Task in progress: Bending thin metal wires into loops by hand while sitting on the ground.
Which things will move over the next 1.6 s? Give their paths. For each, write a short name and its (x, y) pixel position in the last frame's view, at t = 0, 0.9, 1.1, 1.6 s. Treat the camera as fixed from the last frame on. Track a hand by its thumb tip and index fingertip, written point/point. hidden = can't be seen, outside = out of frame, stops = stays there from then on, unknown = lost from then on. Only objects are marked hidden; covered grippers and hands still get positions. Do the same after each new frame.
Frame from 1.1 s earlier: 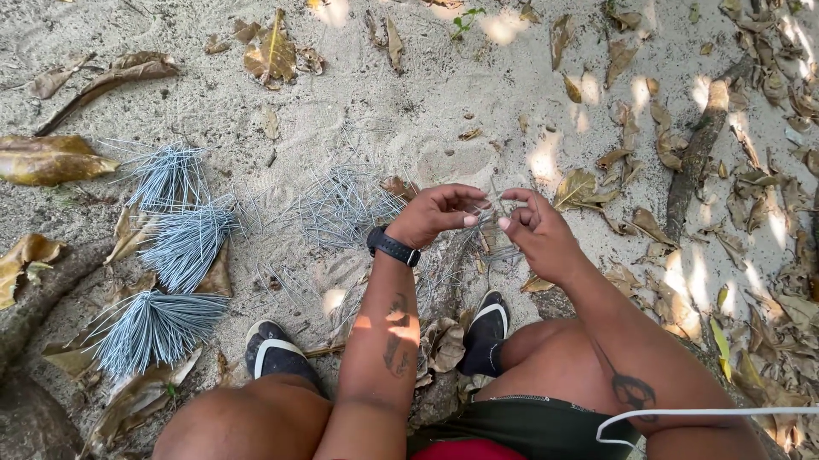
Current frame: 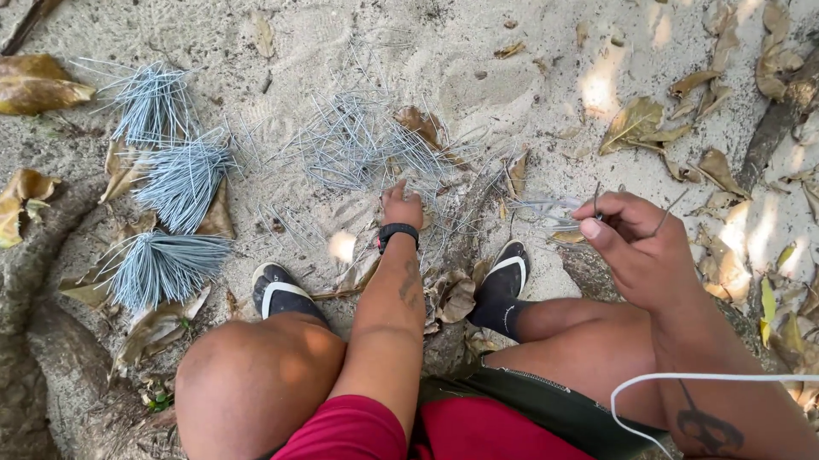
bunch of bent metal wires: (589, 217) (591, 211) (572, 208) (547, 203)
left hand: (413, 193)/(403, 180) (411, 221)/(396, 222) (391, 210)/(382, 210) (408, 188)/(394, 177)
right hand: (587, 227)/(579, 218) (593, 226)/(584, 213) (577, 222)/(566, 211) (548, 204)/(547, 197)

